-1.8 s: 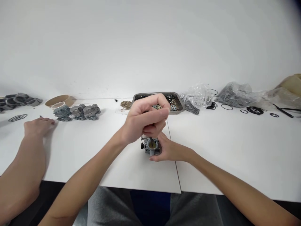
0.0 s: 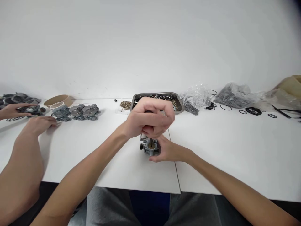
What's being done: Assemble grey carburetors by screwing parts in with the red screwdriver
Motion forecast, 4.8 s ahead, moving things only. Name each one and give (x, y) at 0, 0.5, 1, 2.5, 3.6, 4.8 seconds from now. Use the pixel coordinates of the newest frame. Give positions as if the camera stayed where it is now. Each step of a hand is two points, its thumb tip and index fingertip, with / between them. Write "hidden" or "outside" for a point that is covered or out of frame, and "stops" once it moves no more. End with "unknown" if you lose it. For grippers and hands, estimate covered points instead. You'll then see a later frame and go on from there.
red-handled screwdriver: (151, 139) (157, 105) (150, 116) (155, 123) (152, 122) (139, 118)
left hand: (173, 122)/(164, 128) (182, 100)/(174, 101) (181, 118)/(172, 119) (186, 122)/(169, 129) (168, 121)/(174, 123) (143, 98)/(145, 100)

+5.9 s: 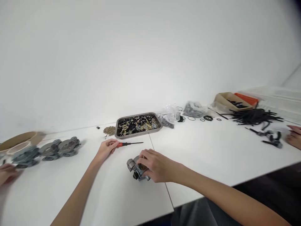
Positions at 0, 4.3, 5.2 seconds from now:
grey carburetor: (138, 169) hidden (218, 126)
grey carburetor: (69, 147) (80, 146) (137, 170)
left hand: (120, 142)/(119, 143) (85, 141)/(80, 139) (123, 139)/(128, 140)
right hand: (144, 175)/(139, 167) (167, 116)/(160, 124) (139, 169)/(138, 165)

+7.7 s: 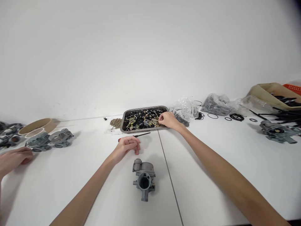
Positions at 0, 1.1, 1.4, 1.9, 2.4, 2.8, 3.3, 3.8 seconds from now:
brass shaft with black lever: hidden (133, 139) (135, 142) (136, 142) (136, 142) (136, 141) (142, 117) (126, 149)
left hand: (138, 143)/(139, 142) (133, 136)/(130, 133) (136, 139)/(133, 137) (135, 139)/(133, 137) (135, 139)/(133, 137) (135, 138)/(132, 136) (148, 119)/(146, 114) (127, 152)/(124, 151)
right hand: (159, 121)/(159, 122) (166, 120)/(164, 122) (165, 116)/(163, 115) (161, 111)/(160, 111) (159, 118)/(158, 118) (159, 110)/(158, 110) (152, 113)/(152, 112) (134, 137)/(132, 140)

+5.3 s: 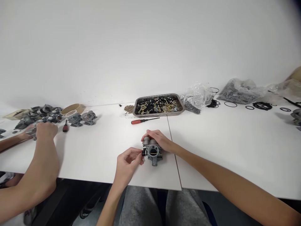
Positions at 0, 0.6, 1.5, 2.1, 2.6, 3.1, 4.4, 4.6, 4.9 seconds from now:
red-handled screwdriver: (142, 121) (142, 121) (142, 121) (142, 121) (142, 120) (110, 109) (106, 106) (110, 105) (130, 113)
left hand: (143, 153)/(142, 153) (141, 154)/(140, 153) (142, 153)/(145, 155) (134, 141)/(137, 140) (141, 123)/(141, 122) (109, 105)/(109, 110) (105, 102)/(104, 104) (108, 101)/(108, 104) (127, 108)/(127, 111)
right hand: (147, 130)/(142, 142) (146, 131)/(141, 142) (146, 131)/(143, 142) (147, 131)/(141, 140) (148, 127)/(144, 138) (148, 128)/(144, 138) (148, 129)/(146, 132) (151, 127)/(150, 127) (150, 130)/(150, 125)

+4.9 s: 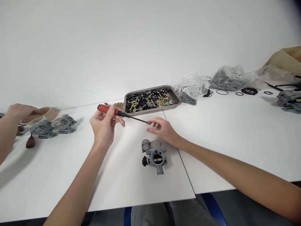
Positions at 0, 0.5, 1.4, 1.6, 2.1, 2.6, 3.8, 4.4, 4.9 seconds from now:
red-handled screwdriver: (120, 114) (125, 116) (127, 118) (124, 118) (111, 114) stops
round brass plate: hidden hidden hidden hidden hidden hidden (132, 103) (148, 128) (155, 153)
left hand: (115, 107)/(115, 110) (120, 109)/(121, 112) (127, 113)/(125, 112) (123, 111)/(123, 112) (107, 107)/(109, 111) (106, 107)/(108, 112) stops
right hand: (147, 130)/(147, 125) (148, 128)/(149, 130) (148, 131)/(150, 133) (147, 135)/(147, 134) (150, 89)/(149, 90) (135, 103)/(133, 105) (133, 101)/(134, 101) (149, 128)/(144, 128) (155, 150)/(151, 154)

